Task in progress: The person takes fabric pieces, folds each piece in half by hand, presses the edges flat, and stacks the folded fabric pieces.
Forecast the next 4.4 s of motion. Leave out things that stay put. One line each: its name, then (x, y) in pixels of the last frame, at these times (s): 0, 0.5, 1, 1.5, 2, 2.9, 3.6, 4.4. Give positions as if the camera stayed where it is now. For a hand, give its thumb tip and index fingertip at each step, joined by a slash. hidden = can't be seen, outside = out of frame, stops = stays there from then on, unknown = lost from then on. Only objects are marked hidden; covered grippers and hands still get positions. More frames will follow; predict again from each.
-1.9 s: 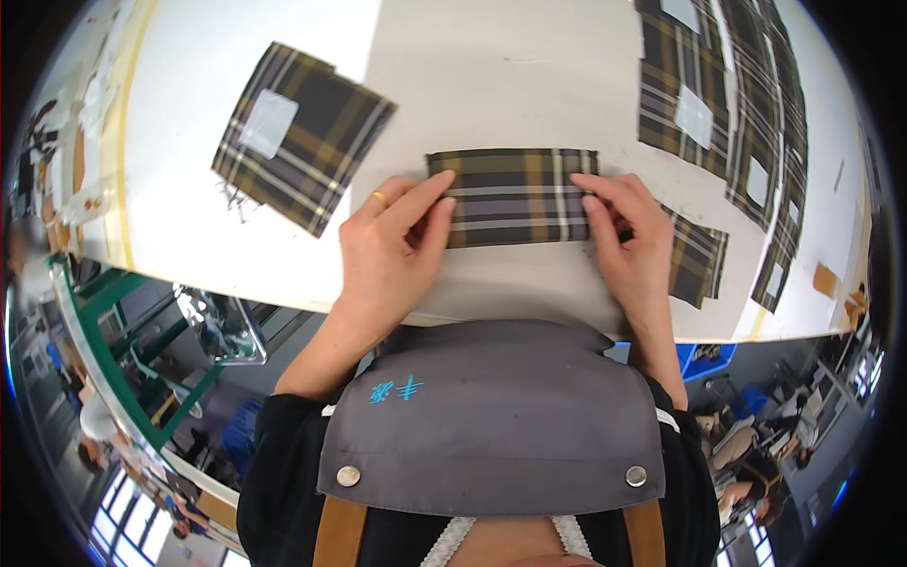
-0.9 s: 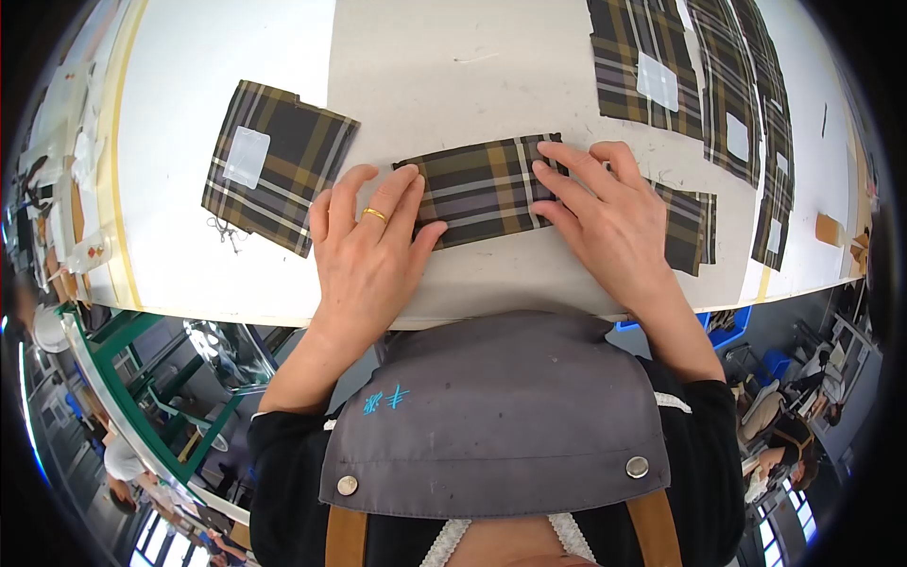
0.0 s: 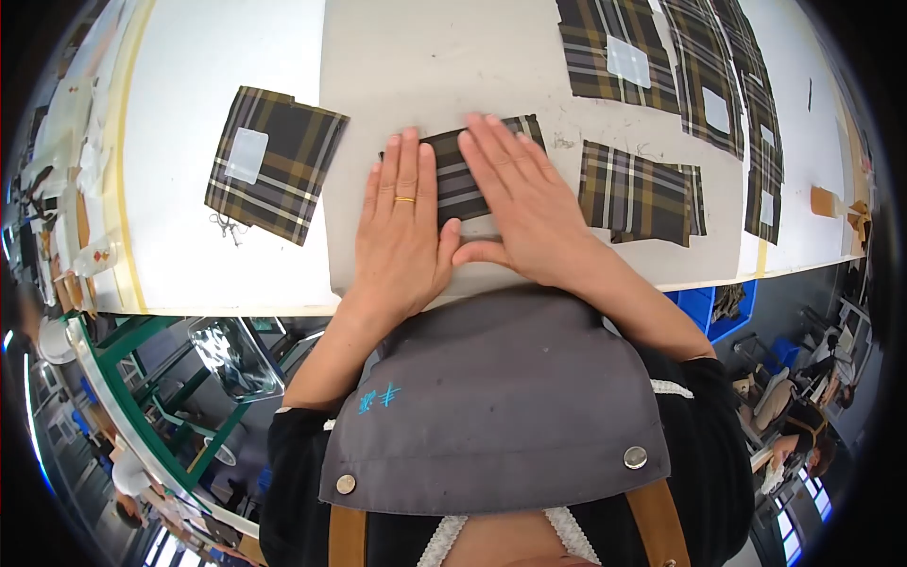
plaid fabric piece: (459, 172) (471, 172) (577, 181) (598, 185) stops
tangle of dark thread: (227, 227) (227, 227) (221, 224) (239, 317) hidden hidden hidden hidden
left hand: (452, 223)/(426, 146) (447, 235)/(394, 156) (234, 230)/(215, 227) (236, 328)/(240, 324) (307, 330)/(307, 331) (321, 326)/(327, 323) (328, 318)/(333, 324) (298, 332)/(320, 316)
right hand: (452, 255)/(467, 134) (504, 213)/(497, 174) (582, 223)/(586, 187) (307, 225)/(274, 189) (695, 340)/(548, 361) outside outside (488, 250)/(484, 247)

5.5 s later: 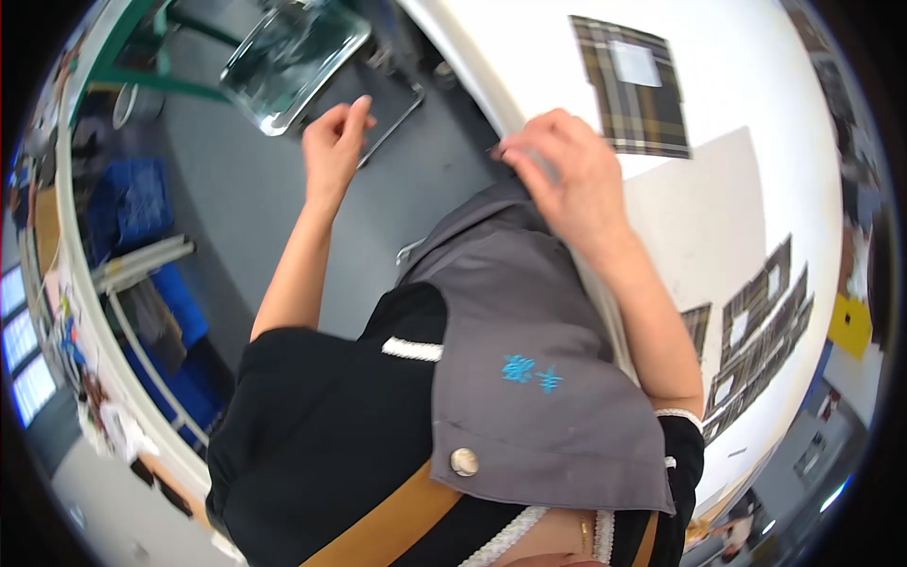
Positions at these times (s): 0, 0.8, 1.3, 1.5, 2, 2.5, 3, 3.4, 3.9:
plaid fabric piece: (697, 326) (697, 326) (697, 326) (697, 326) (691, 351) (690, 369) (689, 382) stops
plaid fabric piece with white patch: (632, 88) (664, 91) (746, 291) (691, 291) (667, 274) (663, 276) (681, 277) (680, 272) (682, 267)
left hand: (365, 100)/(368, 129) (641, 132)/(681, 108) (754, 268)/(776, 274) (657, 263)/(689, 282) (644, 268)/(657, 269) (646, 273)/(658, 273) (663, 272)/(672, 266) (673, 248)/(681, 229) (677, 228)/(687, 225)
right hand: (514, 154)/(518, 152) (666, 140)/(675, 141) (749, 341)/(761, 339) (695, 358)/(710, 348) (661, 344)/(711, 329) (680, 384)/(690, 382) (679, 341)/(692, 337) (688, 320)/(707, 314) (688, 311)/(696, 307)

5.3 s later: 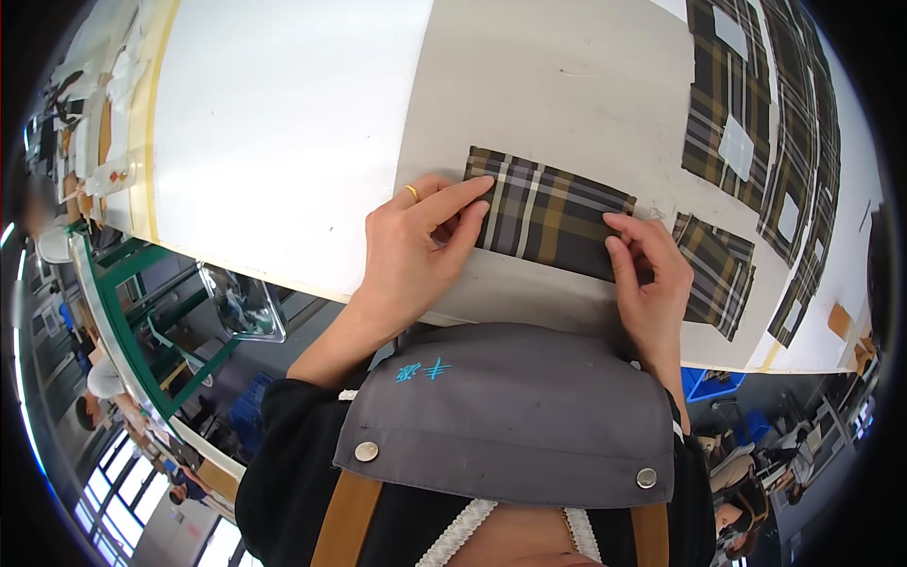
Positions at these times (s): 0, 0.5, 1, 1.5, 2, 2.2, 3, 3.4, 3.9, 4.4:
plaid fabric piece with white patch: (547, 214) (547, 215) (550, 217) (548, 217) (547, 219) (557, 224) (563, 219) (703, 283) (706, 265) (706, 265)
plaid fabric piece with white patch: (727, 139) (727, 139) (727, 139) (727, 139) (727, 139) (727, 139) (727, 139) (727, 139) (665, 111) (588, 146)
left hand: (473, 205)/(486, 181) (478, 208)/(488, 185) (478, 205)/(492, 180) (484, 221)/(490, 189) (451, 240)/(483, 178) (488, 237)/(502, 148) (507, 240)/(456, 132) (514, 234)/(483, 132) (498, 235)/(469, 126) (510, 228)/(524, 227)
right hand: (612, 241)/(609, 218) (614, 240)/(612, 217) (616, 243)/(614, 222) (602, 259)/(614, 230) (627, 289)/(639, 239) (586, 292)/(639, 212) (610, 280)/(620, 281) (730, 277)/(749, 265) (649, 193)/(647, 192) (672, 223)/(671, 212)

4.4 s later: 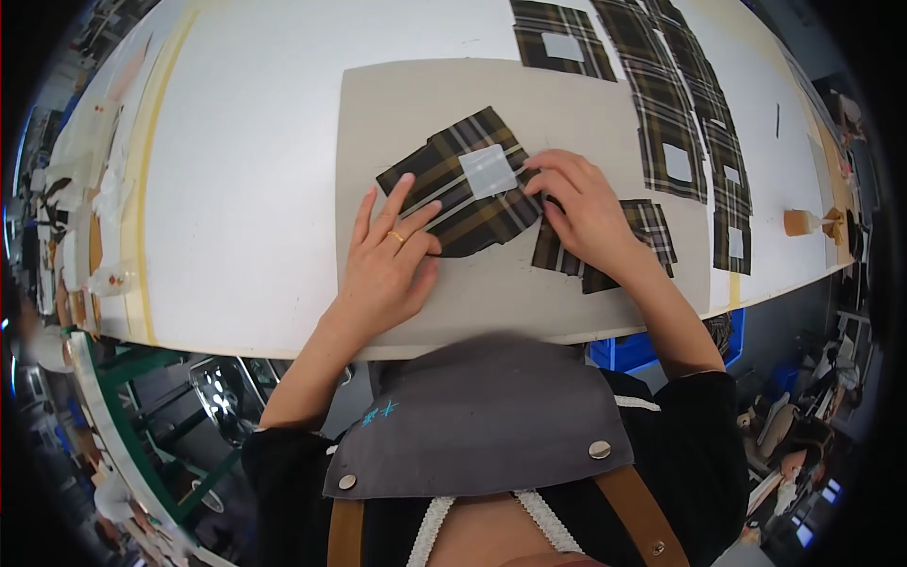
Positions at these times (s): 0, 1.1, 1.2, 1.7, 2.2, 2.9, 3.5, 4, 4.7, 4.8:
plaid fabric piece with white patch: (462, 184) (447, 256) (448, 257) (447, 251) stops
left hand: (420, 260)/(426, 253) (413, 299)/(410, 284) (416, 284)/(409, 270) (390, 270)/(379, 245) (386, 270)/(391, 243) (387, 271)/(391, 240) (386, 271)/(391, 241) (396, 268)/(389, 242) (423, 278)/(405, 210) (446, 278)/(430, 212)
right hand: (547, 211)/(536, 200) (510, 281)/(514, 267) (508, 274)/(513, 261) (506, 253)/(509, 236) (503, 250)/(498, 236) (503, 251)/(496, 233) (505, 249)/(494, 229) (499, 259)/(496, 235) (465, 298)/(468, 213) (435, 314)/(445, 214)

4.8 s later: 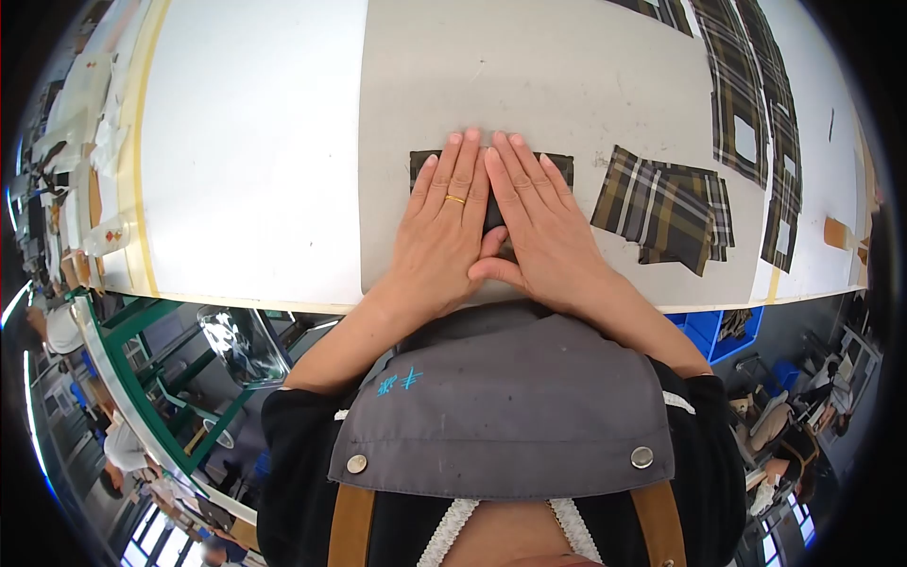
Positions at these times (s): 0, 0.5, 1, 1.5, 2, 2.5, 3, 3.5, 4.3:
plaid fabric piece with white patch: (492, 191) (488, 195) (487, 195) (675, 236) (693, 246) (693, 246) (693, 246) (693, 246) (723, 196)
plaid fabric piece with white patch: (658, 13) (658, 13) (658, 13) (658, 13) outside (464, 173) (440, 196) (417, 200) (521, 180)
left hand: (493, 228)/(480, 149) (421, 215)/(383, 152) (390, 212)/(328, 164) (374, 216)/(323, 172) (381, 224)/(319, 182) (464, 227)/(421, 129) (463, 232)/(452, 227) (474, 248)/(465, 239) (517, 240)/(513, 233)
right hand: (477, 270)/(500, 153) (519, 294)/(543, 187) (528, 268)/(538, 213) (688, 272)/(703, 263) outside (546, 214)/(540, 215) (578, 192)/(572, 134) (566, 250)/(577, 230) (687, 271)/(706, 207)

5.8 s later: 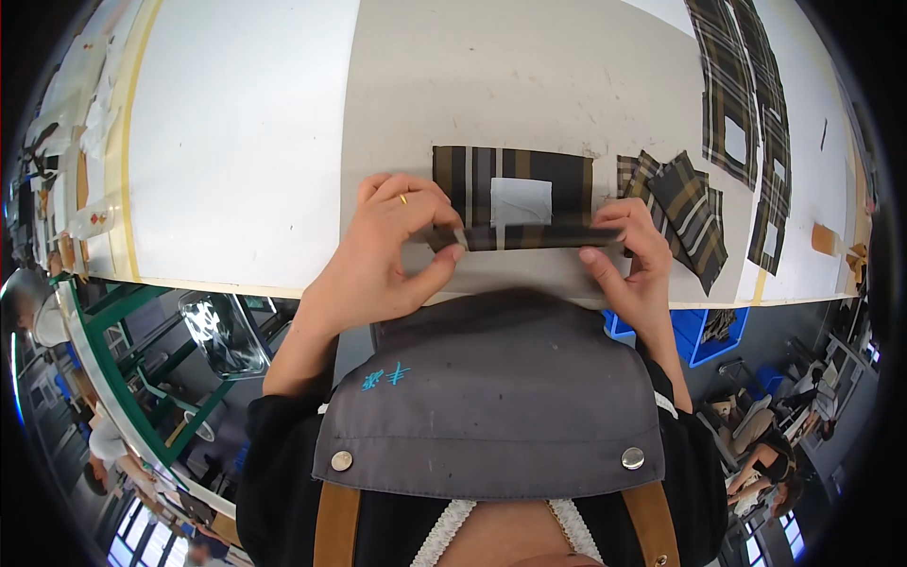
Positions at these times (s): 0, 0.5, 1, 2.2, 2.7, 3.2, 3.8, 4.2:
left hand: (441, 250)/(442, 236) (453, 203)/(436, 165) (441, 207)/(452, 182) (441, 205)/(450, 179) (440, 202)/(449, 174) (442, 202)/(452, 172) (444, 203)/(447, 177) (450, 213)/(444, 179)
right hand: (578, 253)/(586, 240) (580, 209)/(596, 176) (579, 211)/(579, 191) (580, 212)/(574, 189) unknown

